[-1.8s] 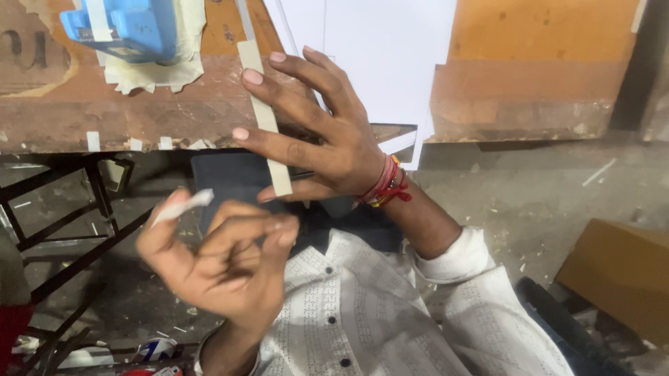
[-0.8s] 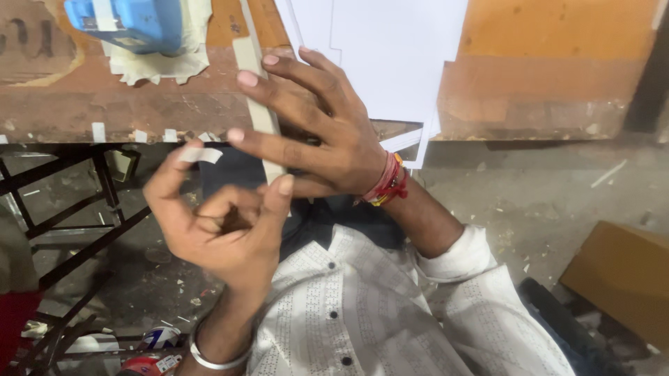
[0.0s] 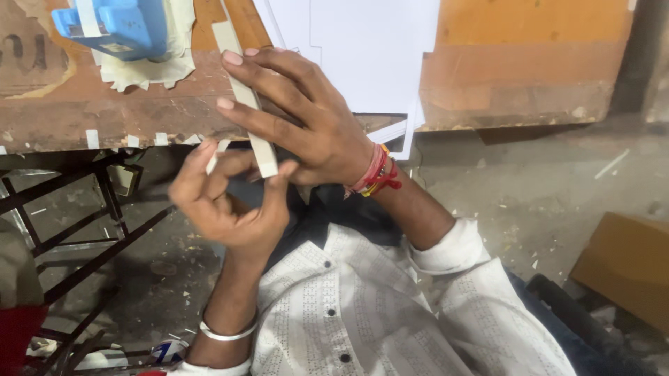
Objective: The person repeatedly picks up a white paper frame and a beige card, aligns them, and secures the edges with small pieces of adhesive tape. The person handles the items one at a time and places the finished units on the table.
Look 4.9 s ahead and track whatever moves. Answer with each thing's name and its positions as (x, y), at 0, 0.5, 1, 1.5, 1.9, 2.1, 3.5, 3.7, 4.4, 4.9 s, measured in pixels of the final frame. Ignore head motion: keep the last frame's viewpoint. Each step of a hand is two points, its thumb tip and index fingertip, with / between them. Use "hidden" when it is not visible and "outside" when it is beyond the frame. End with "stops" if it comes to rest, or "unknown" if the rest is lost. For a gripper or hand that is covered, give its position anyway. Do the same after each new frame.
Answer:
beige and white window card: (245, 96) (265, 94) (258, 108) (280, 123) (280, 108) (278, 104) (273, 91) stops
small piece of tape: (214, 159) (299, 198) (259, 226) (318, 170) (302, 153) (313, 154) (184, 158) (197, 153) (191, 154) (227, 168)
small piece of tape: (269, 169) (316, 195) (303, 208) hidden hidden hidden hidden hidden hidden hidden
left hand: (283, 158)/(201, 141) (298, 183)/(274, 180) (279, 196)/(247, 202) (303, 169)/(309, 159) (296, 155)/(294, 143) (296, 156)/(297, 136) (243, 153)/(180, 145) (234, 151)/(187, 143) (237, 152)/(187, 143) (244, 161)/(221, 153)
right hand: (254, 180)/(226, 104) (308, 110)/(293, 4) (303, 68)/(300, 3) (286, 109)/(276, 98) (313, 118)/(305, 122) (309, 122)/(305, 118) (295, 156)/(292, 140) (295, 153)/(290, 140) stops

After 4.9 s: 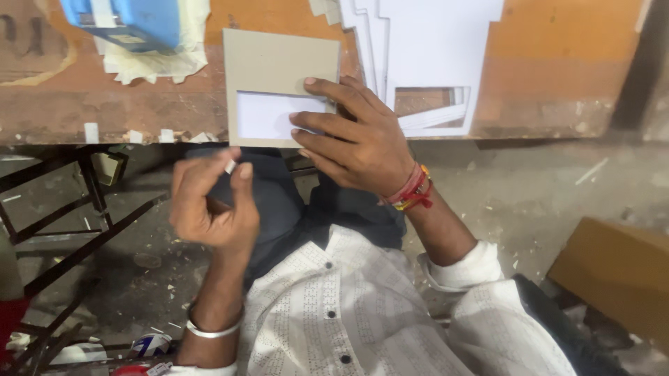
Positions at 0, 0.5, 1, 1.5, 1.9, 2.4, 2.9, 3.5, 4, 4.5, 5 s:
beige and white window card: (282, 89) (282, 92) (279, 95) (286, 117) (272, 186) (280, 174) (297, 111) (284, 85) (295, 91) stops
small piece of tape: (230, 166) (280, 151) (283, 147) (296, 188) (310, 227) (310, 205) (248, 121) (235, 77) (247, 94) stops
left hand: (247, 159)/(224, 151) (281, 159)/(282, 160) (282, 147)/(285, 160) (286, 170)/(283, 169) (279, 192)/(256, 176) (295, 188)/(281, 185) (242, 140)/(194, 110) (261, 144)/(253, 120) (273, 146)/(257, 130) (255, 143)/(258, 130) (267, 144)/(267, 129)
right hand: (303, 150)/(299, 137) (297, 149)/(296, 137) (298, 152)/(300, 140) (310, 173)/(304, 166) (324, 238)/(320, 213) (323, 221)/(319, 192) (303, 189)/(295, 182) (298, 160)/(288, 56) (320, 152)/(310, 101) (324, 152)/(319, 111) (320, 150)/(317, 110)

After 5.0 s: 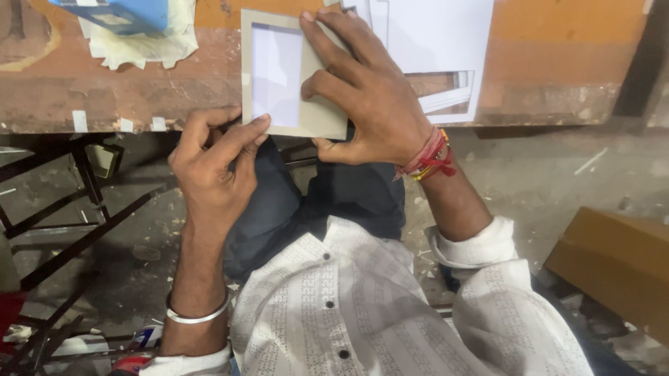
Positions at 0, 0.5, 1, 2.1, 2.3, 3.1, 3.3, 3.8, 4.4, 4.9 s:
beige and white window card: (296, 74) (297, 74) (291, 74) (290, 75) (291, 73) (283, 78) (282, 81) (268, 167) (289, 102) (282, 69)
small piece of tape: (246, 79) (247, 78) (239, 78) (238, 77) (238, 75) (231, 77) (226, 82) (211, 152) hidden hidden
small piece of tape: hidden hidden hidden hidden hidden (289, 133) (293, 137) (314, 214) hidden hidden
small piece of tape: hidden hidden hidden hidden hidden (225, 114) (210, 138) (145, 209) (216, 159) (223, 164)
left hand: (264, 129)/(263, 112) (268, 128)/(265, 115) (200, 117)/(186, 99) outside (102, 40)/outside (285, 131)/(227, 110) (285, 138)/(210, 130) (224, 194)/(141, 190) (297, 181)/(213, 155) (295, 174)/(222, 161)
right hand: (318, 136)/(315, 93) (321, 136)/(323, 100) (330, 138)/(316, 99) (327, 138)/(313, 99) (326, 138)/(313, 99) (313, 139)/(310, 101) (317, 148)/(308, 109) (335, 229)/(308, 183) (327, 121)/(313, 101) (310, 74)/(281, 45)

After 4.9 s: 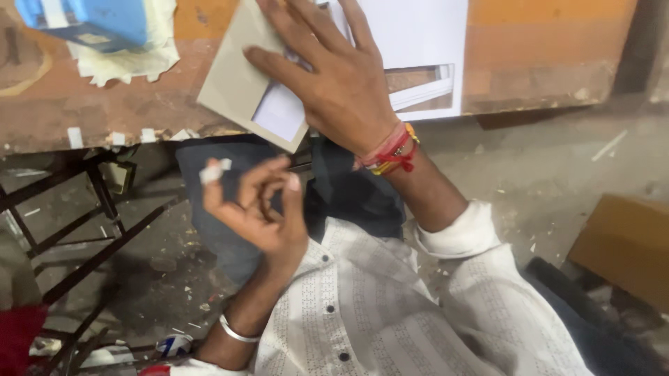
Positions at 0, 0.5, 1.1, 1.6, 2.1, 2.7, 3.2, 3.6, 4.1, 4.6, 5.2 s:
beige and white window card: (263, 75) (270, 82) (279, 88) (277, 90) (277, 89) (276, 87) (276, 92) (275, 102) (285, 155) (248, 110) (261, 104)
small piece of tape: hidden (268, 34) (261, 37) (259, 40) (260, 39) (262, 38) (259, 44) (257, 48) (275, 94) (304, 96) (307, 113)
small piece of tape: (214, 170) (145, 122) (180, 141) (188, 163) (185, 156) (264, 164) (270, 144) (266, 158) (290, 214) (191, 108) (214, 75)
left hand: (286, 177)/(213, 168) (240, 138)/(148, 129) (252, 150)/(177, 133) (249, 153)/(182, 147) (248, 153)/(182, 146) (269, 165)/(268, 168) (271, 141)/(275, 156) (268, 157)/(273, 159) (245, 183)/(249, 166) (233, 118)/(168, 74) (314, 169)/(280, 139)
right hand: (293, 78)/(260, 52) (291, 149)/(274, 76) (306, 151)/(313, 132) (320, 143)/(321, 134) (323, 142)/(322, 135) (325, 144)/(322, 134) (324, 147)/(325, 137) (314, 159)/(319, 147) (326, 215)/(327, 192) (309, 209)/(335, 175) (356, 146)/(370, 123)

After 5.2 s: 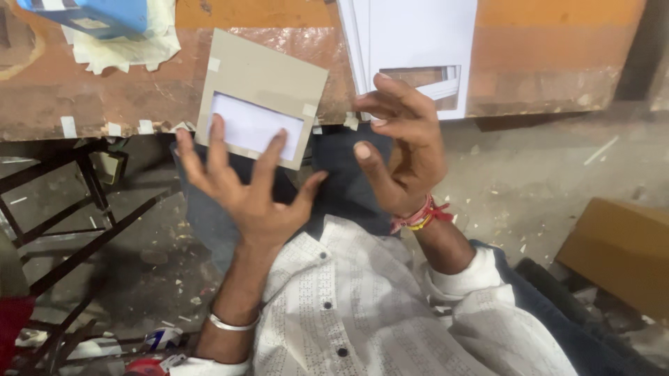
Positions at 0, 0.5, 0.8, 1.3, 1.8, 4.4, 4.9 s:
beige and white window card: (261, 98) (271, 100) (279, 99) (269, 88) (278, 83) hidden hidden
small piece of tape: (309, 110) (299, 136) (304, 143) (325, 141) hidden hidden hidden
small piece of tape: (213, 65) (254, 38) (272, 37) (256, 16) (272, 17) hidden hidden
left hand: (315, 168)/(281, 135) (282, 168)/(272, 152) (282, 177)/(271, 153) (291, 168)/(291, 154) (296, 171)/(313, 162) (254, 50)/(244, 46) (266, 37)/(254, 38)
right hand: (361, 147)/(377, 123) (321, 151)/(322, 127) (311, 148)/(312, 120) (328, 140)/(333, 122) (333, 136)/(313, 128) unknown

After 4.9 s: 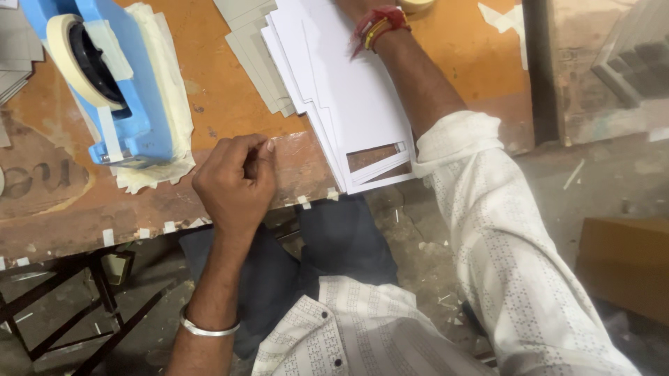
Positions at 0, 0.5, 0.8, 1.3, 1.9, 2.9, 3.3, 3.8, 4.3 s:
beige and white window card: (350, 78) (350, 78) (350, 78) (336, 141) (330, 242) (328, 248) (291, 184) (277, 134) (286, 131)
left hand: (268, 141)/(260, 143) (269, 139)/(263, 140) (267, 140)/(260, 140) (291, 202)/(257, 164) (312, 233)/(307, 195) (310, 226)/(295, 214) (285, 248)/(252, 230) (286, 214)/(267, 203) (289, 206)/(273, 200)

